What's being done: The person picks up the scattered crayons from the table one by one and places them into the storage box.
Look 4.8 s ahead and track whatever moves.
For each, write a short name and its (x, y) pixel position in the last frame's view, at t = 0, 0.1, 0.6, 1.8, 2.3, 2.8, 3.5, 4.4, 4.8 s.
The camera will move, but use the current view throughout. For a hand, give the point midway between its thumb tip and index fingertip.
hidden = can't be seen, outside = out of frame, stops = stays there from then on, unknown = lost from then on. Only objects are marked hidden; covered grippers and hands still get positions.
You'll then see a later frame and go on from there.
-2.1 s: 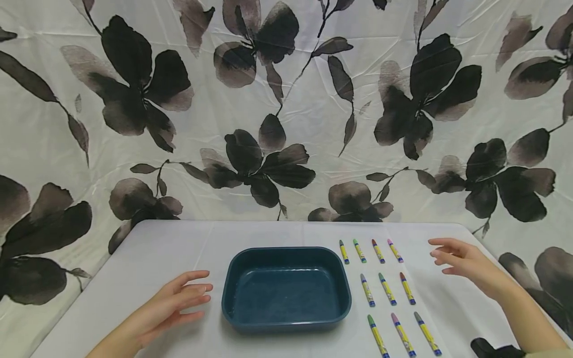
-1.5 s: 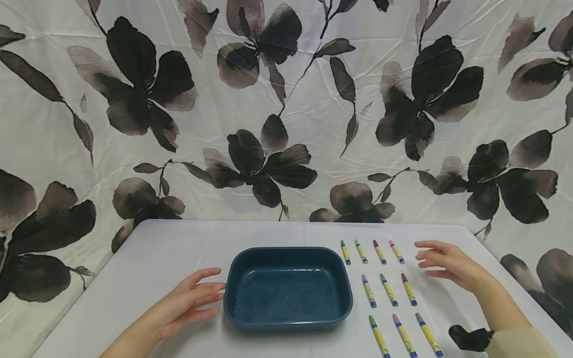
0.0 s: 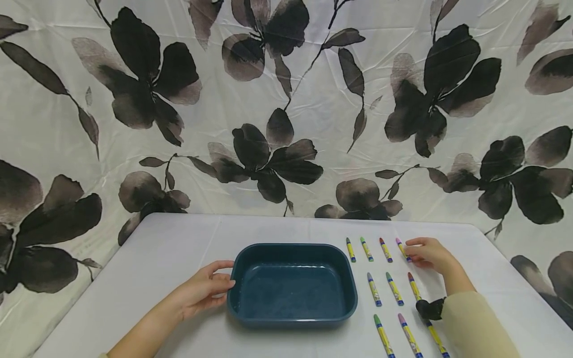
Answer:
purple crayon with yellow wrapper: (404, 250) (404, 250) (404, 250) (402, 242) (393, 238) (370, 240) (337, 254) (299, 281) (296, 285)
right hand: (396, 246) (393, 247) (393, 248) (393, 239) (381, 235) (359, 235) (326, 248) (288, 275) (285, 280)

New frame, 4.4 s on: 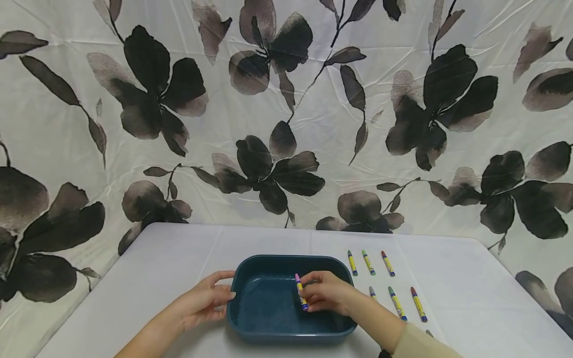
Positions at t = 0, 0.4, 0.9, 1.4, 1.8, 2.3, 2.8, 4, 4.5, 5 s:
purple crayon with yellow wrapper: (301, 292) (298, 297) (246, 306) stops
right hand: (289, 286) (287, 292) (287, 293) (289, 286) (305, 269) (328, 259) (350, 253) (380, 254) (382, 250) (378, 248)

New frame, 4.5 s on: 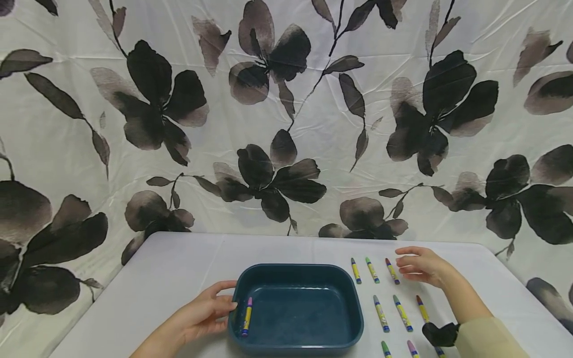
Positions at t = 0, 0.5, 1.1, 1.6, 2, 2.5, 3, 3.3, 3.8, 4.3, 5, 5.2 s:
dark red crayon with yellow wrapper: (392, 271) (392, 271) (392, 271) (392, 271) (391, 269) (391, 272) (391, 271) (387, 271) (379, 270) (368, 269) (355, 267) (349, 266)
right hand: (386, 257) (382, 254) (386, 258) (379, 263) (379, 265) (379, 266) (378, 264) (374, 264) (365, 261) (353, 260) (341, 258) (335, 257)

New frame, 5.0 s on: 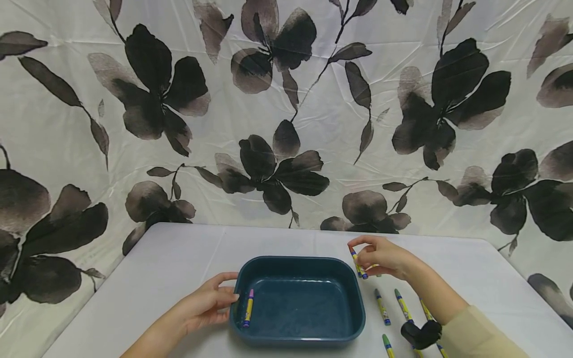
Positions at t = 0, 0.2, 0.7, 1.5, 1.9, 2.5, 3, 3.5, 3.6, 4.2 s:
dark red crayon with yellow wrapper: (358, 263) (352, 262) (341, 260) (317, 264) (307, 265) (281, 276) (272, 280) (269, 290) (270, 292) (260, 310)
right hand: (344, 252) (337, 251) (326, 250) (301, 256) (291, 256) (266, 265) (257, 269) (254, 281) (255, 283) (264, 283)

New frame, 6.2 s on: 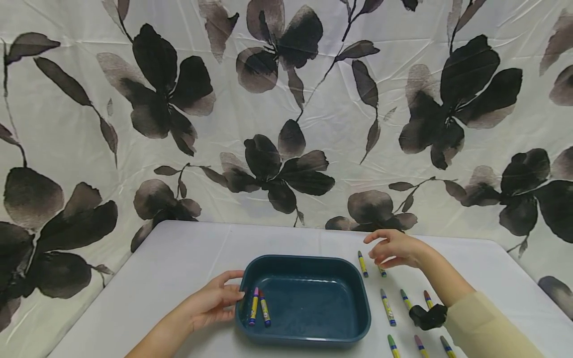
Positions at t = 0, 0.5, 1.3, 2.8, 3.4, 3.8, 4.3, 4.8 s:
light green crayon with yellow wrapper: (381, 267) (381, 267) (379, 263) (377, 263) (370, 265) (365, 265) (359, 265) (348, 270)
right hand: (357, 248) (369, 252) (368, 258) (366, 255) (358, 257) (352, 257) (347, 255) (335, 259)

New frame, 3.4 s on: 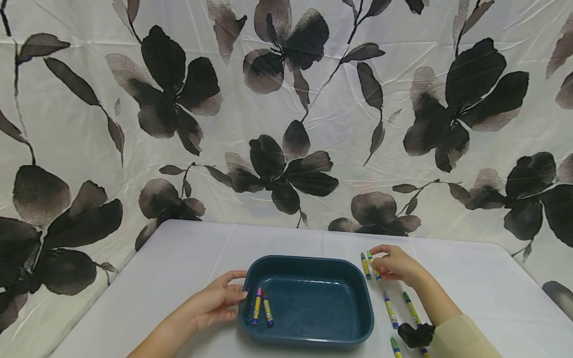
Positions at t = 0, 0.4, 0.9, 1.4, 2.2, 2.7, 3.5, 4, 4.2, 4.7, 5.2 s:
light green crayon with yellow wrapper: (374, 266) (369, 266) (363, 265) (352, 270) (329, 279) (316, 290) (296, 299) (275, 311) stops
right hand: (361, 258) (356, 258) (351, 256) (339, 260) (317, 269) (302, 280) (286, 289) (293, 278) (298, 273) (314, 262) (333, 253)

